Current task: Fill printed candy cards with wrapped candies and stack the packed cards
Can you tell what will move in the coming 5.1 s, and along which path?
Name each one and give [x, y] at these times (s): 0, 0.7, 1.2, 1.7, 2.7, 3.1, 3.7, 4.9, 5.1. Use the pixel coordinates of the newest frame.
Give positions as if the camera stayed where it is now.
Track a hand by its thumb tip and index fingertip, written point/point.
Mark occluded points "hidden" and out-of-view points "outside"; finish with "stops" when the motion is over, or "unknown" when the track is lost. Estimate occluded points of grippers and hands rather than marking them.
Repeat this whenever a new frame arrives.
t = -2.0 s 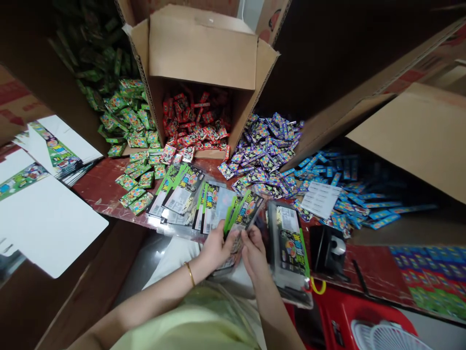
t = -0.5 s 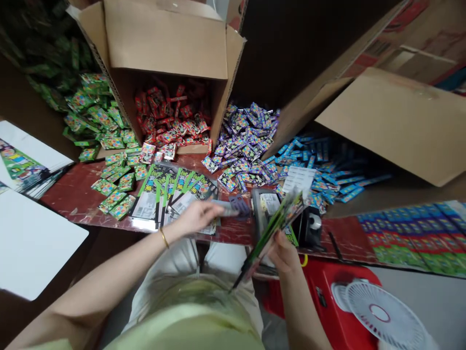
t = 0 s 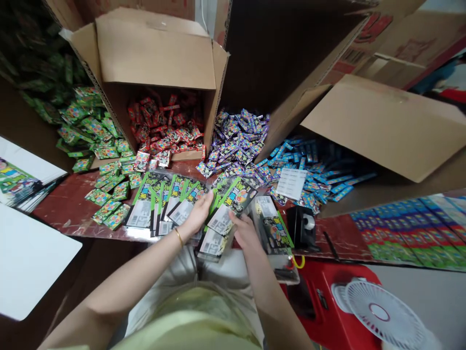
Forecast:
stack of green-and-black printed candy bags: [227, 212] [195, 258] [210, 264] [230, 255] [233, 203] [229, 208] [200, 208] [202, 211] [203, 211]
left hand: [213, 190]/[220, 199] [223, 228]/[218, 229] [196, 236]/[215, 263] [217, 264]/[222, 247] [224, 228]/[218, 219] [219, 233]/[211, 216] [180, 210]/[169, 197] [180, 200]/[172, 194] [180, 203]/[173, 198]
right hand: [230, 213]/[230, 209] [227, 269]/[214, 275] [219, 263]/[212, 254] [229, 270]/[227, 258] [227, 221]/[238, 202] [221, 221]/[225, 213] [200, 205]/[202, 201] [203, 207]/[204, 202] [206, 206]/[205, 206]

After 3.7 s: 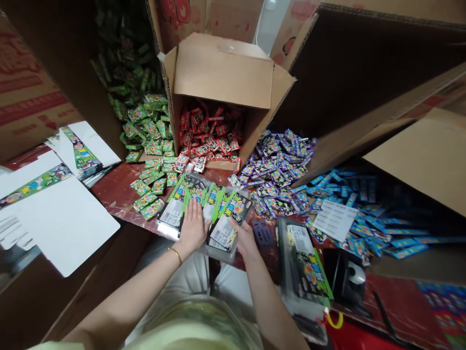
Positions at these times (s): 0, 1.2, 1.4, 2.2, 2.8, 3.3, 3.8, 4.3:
stack of green-and-black printed candy bags: [229, 222] [229, 226] [230, 226] [230, 225] [230, 224] [234, 241] [231, 237] [228, 232]
left hand: [208, 218]/[200, 203] [211, 210]/[203, 201] [209, 212]/[203, 205] [196, 203]/[196, 195] [220, 211]/[212, 219] [226, 209]/[221, 209] [206, 199]/[205, 201] [221, 212]/[223, 210]

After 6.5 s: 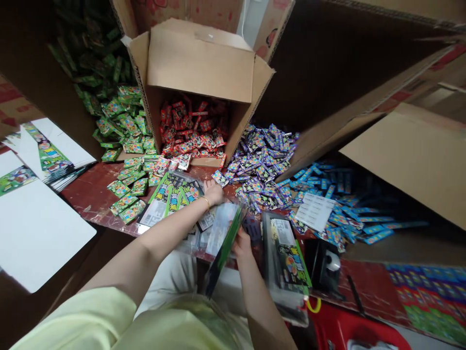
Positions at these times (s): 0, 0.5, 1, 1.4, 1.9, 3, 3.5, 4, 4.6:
stack of green-and-black printed candy bags: [226, 249] [226, 249] [224, 250] [222, 237] [224, 280] [222, 255] [229, 254] [224, 265] [226, 269]
left hand: [230, 202]/[223, 195] [236, 188]/[234, 190] [232, 187]/[226, 194] [204, 185]/[199, 180] [225, 274]/[226, 261] [214, 198]/[206, 200] [201, 222]/[197, 216] [190, 216]/[174, 205] [213, 269]/[218, 257]
right hand: [235, 227]/[235, 225] [236, 227]/[234, 225] [232, 225]/[231, 222] [233, 219]/[233, 220] [230, 258]/[231, 246] [228, 247]/[226, 241] [239, 243]/[232, 236] [228, 261]/[228, 251] [228, 266]/[250, 241]

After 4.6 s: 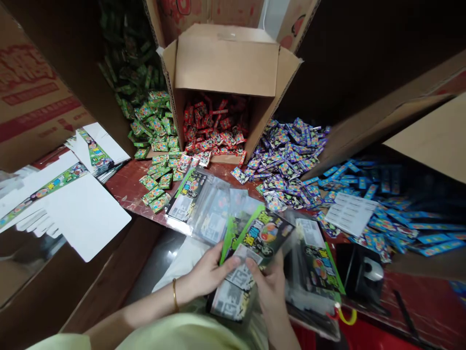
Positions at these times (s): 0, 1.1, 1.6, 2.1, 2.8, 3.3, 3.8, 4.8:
stack of green-and-black printed candy bags: [248, 261] [239, 256] [240, 257] [240, 252] [239, 247] [230, 248] [227, 251] [227, 273]
left hand: [236, 258]/[240, 249] [206, 207]/[187, 191] [188, 195]/[179, 191] [176, 189]/[175, 196] [192, 204]/[194, 206] [213, 216]/[213, 213] [231, 246]/[218, 222] [212, 217]/[229, 219]
right hand: [250, 258]/[272, 238] [239, 259]/[241, 249] [240, 259]/[239, 250] [240, 257]/[241, 249] [238, 251]/[237, 243] [232, 250]/[231, 243] [258, 245]/[236, 240] [230, 278]/[228, 257]

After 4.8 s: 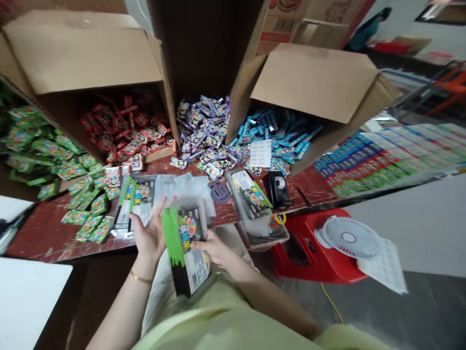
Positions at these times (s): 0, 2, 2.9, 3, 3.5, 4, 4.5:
stack of green-and-black printed candy bags: [186, 247] [253, 196] [257, 196] stops
bundle of clear-backed printed candy bags: [188, 193] [188, 193] [188, 198] [180, 199] [179, 198] [201, 200] [206, 204]
right hand: [189, 249]/[187, 235] [255, 190]/[253, 190] [216, 202]/[212, 194] [196, 211]/[195, 201] [188, 212]/[191, 200] [207, 197]/[204, 194] [206, 196]/[207, 187]

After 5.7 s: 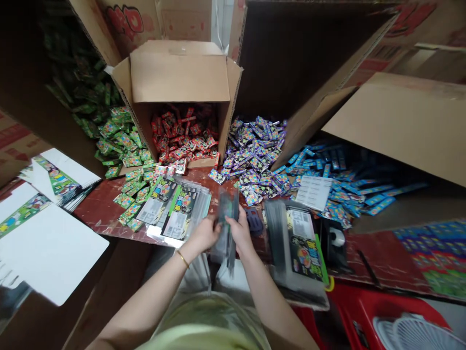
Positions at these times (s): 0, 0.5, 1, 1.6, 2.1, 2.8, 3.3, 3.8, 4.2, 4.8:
bundle of clear-backed printed candy bags: [227, 227] [230, 210] [223, 222] [229, 257] [224, 226] [229, 229] stops
small stack of printed candy bags: [178, 209] [178, 209] [178, 209] [178, 209] [178, 209] [178, 208] [177, 206] [179, 205] [183, 203] [204, 211]
left hand: [221, 224]/[222, 221] [232, 215]/[227, 212] [226, 227]/[220, 226] [229, 264]/[225, 260] unknown
right hand: [228, 214]/[235, 202] [237, 222]/[237, 213] [224, 232]/[226, 227] [236, 249]/[234, 245] [229, 224]/[230, 213] [183, 226]/[190, 211] [185, 220]/[193, 206] [188, 211]/[196, 197] [184, 209]/[191, 203] [212, 218]/[214, 206]

